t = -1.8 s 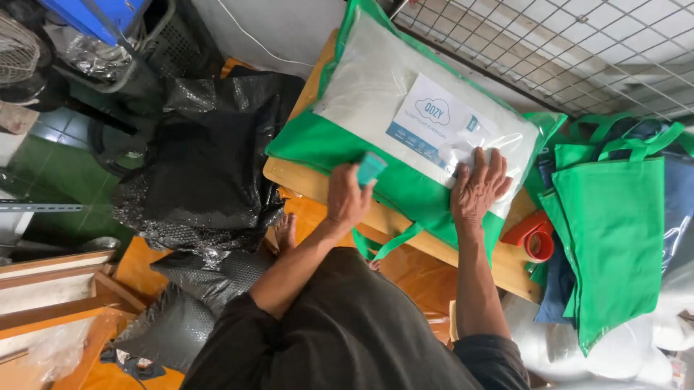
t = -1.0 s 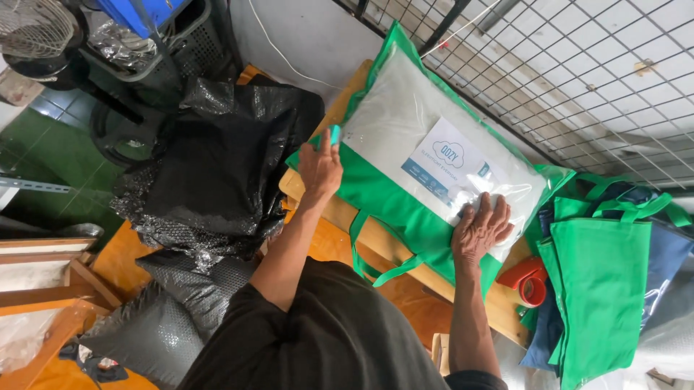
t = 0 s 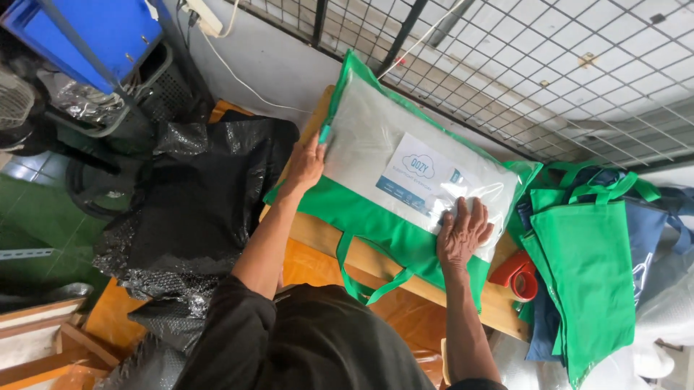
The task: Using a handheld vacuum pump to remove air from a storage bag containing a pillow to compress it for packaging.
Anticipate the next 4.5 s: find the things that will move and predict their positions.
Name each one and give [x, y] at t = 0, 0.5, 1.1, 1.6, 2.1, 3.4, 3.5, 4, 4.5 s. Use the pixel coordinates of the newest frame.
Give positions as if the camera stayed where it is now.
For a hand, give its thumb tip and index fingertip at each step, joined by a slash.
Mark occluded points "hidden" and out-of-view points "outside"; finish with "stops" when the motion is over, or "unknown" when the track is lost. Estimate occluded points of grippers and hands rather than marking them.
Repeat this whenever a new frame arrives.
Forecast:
white pillow in green and clear carry bag: [397, 180] [397, 180] [397, 180] [397, 180] [408, 185] [392, 179] [391, 179] [385, 182] [426, 198]
teal rectangular sponge block: [324, 134] [469, 195] [308, 125] [326, 182] [282, 215] [467, 299] [477, 300] [495, 295] [493, 288]
left hand: [322, 145]/[318, 130] [460, 209]/[477, 191] [311, 127]/[310, 130] [331, 195]/[313, 170] [250, 199]/[260, 213] [330, 216]/[325, 227] [333, 220]/[326, 233] [337, 218]/[330, 228] [444, 190]/[438, 148]
right hand: [447, 216]/[461, 201] [454, 217]/[464, 204] [452, 215]/[465, 199] [384, 217]/[404, 186] [296, 225]/[279, 208] [476, 303]/[470, 292] [471, 313]/[483, 297] [476, 295]/[495, 299] [483, 291]/[495, 284]

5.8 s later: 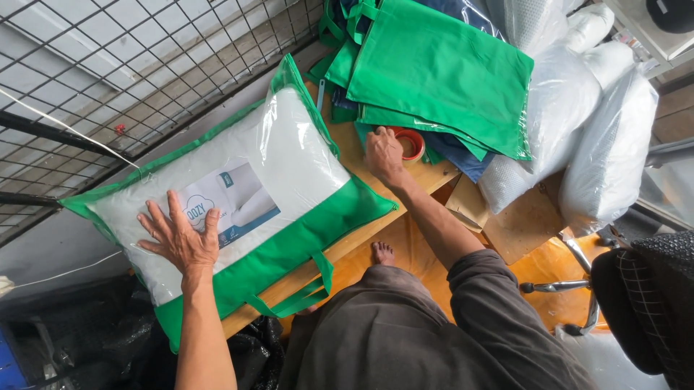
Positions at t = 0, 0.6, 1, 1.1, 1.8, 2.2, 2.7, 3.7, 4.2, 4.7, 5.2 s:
white pillow in green and clear carry bag: [230, 219] [230, 219] [230, 219] [230, 219] [230, 219] [230, 219] [230, 219] [224, 214] [221, 217] [207, 228] [209, 222]
light blue round-headed brush: [321, 93] [321, 93] [322, 88] [322, 87] [326, 60] [268, 176] [252, 259] [256, 317] [252, 325] [227, 331] [239, 328]
left hand: [217, 211]/[169, 193] [216, 212]/[168, 195] [215, 212]/[170, 194] [216, 210]/[171, 193] [215, 209]/[169, 193] [219, 209]/[162, 196] [246, 311]/[244, 309] [264, 319]/[255, 305] [286, 334]/[263, 312] [221, 328]/[231, 306] [207, 317]/[212, 291]
right hand: [369, 156]/[371, 143] [366, 110]/[365, 99] [328, 120]/[320, 110] [325, 113]/[316, 107] [340, 79]/[341, 69] [291, 185]/[281, 172] [279, 257]/[266, 252] [274, 309]/[269, 303] [270, 314]/[267, 309] [253, 324]/[246, 317] [267, 322]/[256, 314]

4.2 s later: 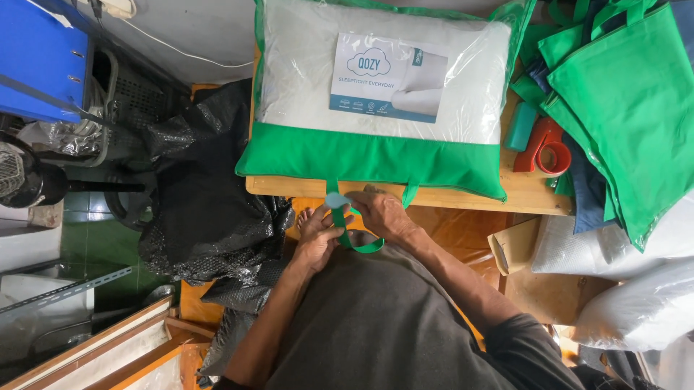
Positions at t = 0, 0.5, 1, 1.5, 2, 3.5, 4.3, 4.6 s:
white pillow in green and clear carry bag: [380, 92] [380, 90] [386, 86] [392, 88] stops
light blue round-headed brush: [337, 200] [342, 187] [362, 192] [363, 172] [357, 148] [419, 189] [451, 132] [453, 133]
left hand: [346, 229]/[336, 199] [319, 183]/[338, 172] [324, 164]/[332, 147] [344, 158]/[345, 138] [340, 138]/[330, 116] [346, 217]/[349, 211] [387, 137]/[403, 122] [390, 124]/[408, 107]
right hand: [352, 204]/[349, 199] [358, 199]/[352, 189] [377, 206]/[371, 193] [375, 189]/[371, 173] [368, 168]/[365, 152] [424, 204]/[427, 202] [449, 151]/[453, 151] [451, 151]/[454, 150]

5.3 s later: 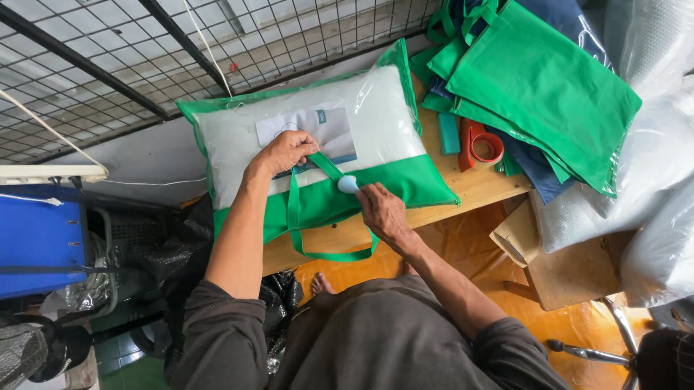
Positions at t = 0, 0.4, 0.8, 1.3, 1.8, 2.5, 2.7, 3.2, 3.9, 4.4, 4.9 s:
light blue round-headed brush: [349, 185] [325, 162] [364, 209] [364, 204] [321, 164] [355, 173] [350, 179] [331, 154] [320, 169] [301, 201] [336, 148]
left hand: [316, 149]/[316, 150] [314, 145]/[314, 150] [316, 142]/[315, 147] [317, 143]/[316, 149] [316, 147]/[316, 152] [336, 180]/[341, 164] [327, 172]/[338, 158] [331, 138]/[337, 135] stops
right hand: [357, 193]/[362, 195] [334, 167]/[342, 172] [374, 219]/[378, 222] [374, 214]/[380, 218] [330, 171]/[338, 177] [366, 187]/[368, 194] [360, 191]/[362, 197] [339, 164]/[347, 170] [326, 177]/[336, 183] [313, 211]/[319, 215] [343, 157]/[353, 161]

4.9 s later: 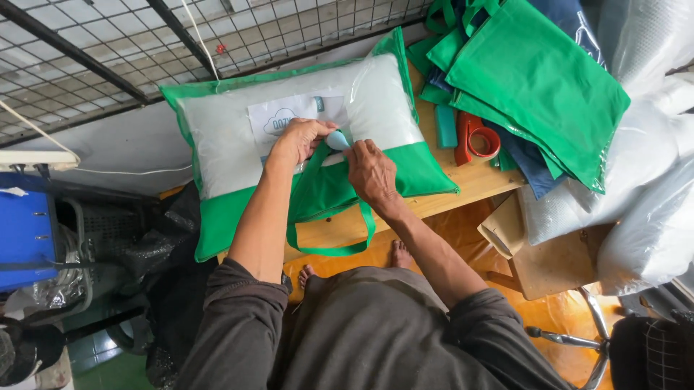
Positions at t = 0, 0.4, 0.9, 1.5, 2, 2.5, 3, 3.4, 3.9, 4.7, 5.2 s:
white pillow in green and clear carry bag: [304, 143] [301, 143] [313, 153] [334, 180] [335, 167] [325, 163] [334, 164] [322, 137] stops
light blue round-headed brush: [338, 142] [376, 218] [444, 151] [432, 260] [434, 235] [368, 236] [358, 263] [338, 228] [348, 236] [313, 257] [315, 250]
left hand: [334, 131]/[333, 125] [331, 136]/[329, 129] [336, 165]/[333, 165] [313, 229]/[276, 230] [305, 198]/[266, 190] [293, 169]/[246, 155] [303, 190]/[267, 172] [312, 170]/[271, 150] [275, 229]/[259, 226] [293, 278]/[287, 275] [293, 279]/[289, 282]
right hand: [346, 151]/[356, 155] [383, 226]/[391, 232] [428, 162]/[449, 171] [411, 287]/[417, 271] [416, 239]/[417, 248] [348, 242]/[351, 254] [367, 269]/[364, 277] [342, 231]/[339, 241] [352, 243]/[353, 257] [325, 265]/[328, 260] [324, 256]/[329, 253]

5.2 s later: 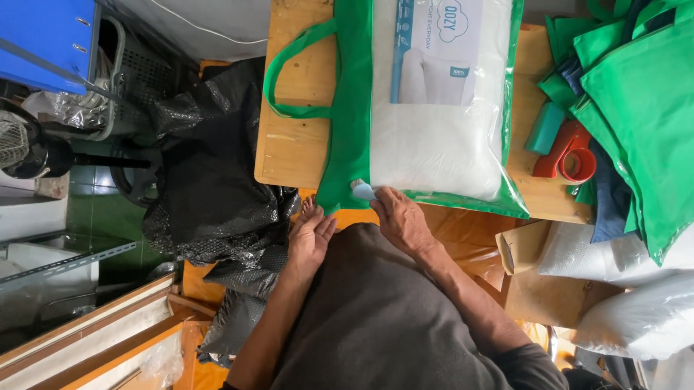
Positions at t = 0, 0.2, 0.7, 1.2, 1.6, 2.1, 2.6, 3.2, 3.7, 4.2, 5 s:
light blue round-headed brush: [364, 192] [329, 218] [342, 213] [357, 210] [367, 208] [387, 204] [412, 207] [413, 206] [452, 210] [503, 219] [534, 231]
left hand: [322, 208]/[316, 208] [320, 208]/[313, 208] [319, 209]/[315, 212] [336, 206]/[336, 205] [351, 203]/[353, 200] [357, 207]/[361, 205] [366, 201]/[373, 199] [391, 206]/[393, 199] [414, 199]/[421, 198] [443, 203]/[449, 203] [443, 211]/[447, 209]
right hand: [371, 202]/[377, 202] [339, 224]/[348, 223] [352, 221]/[358, 220] [366, 219]/[372, 220] [373, 217]/[379, 218] [391, 216]/[397, 219] [414, 220]/[419, 222] [415, 218]/[420, 221] [451, 220]/[455, 225] [498, 231]/[497, 235] [527, 242]/[521, 245]

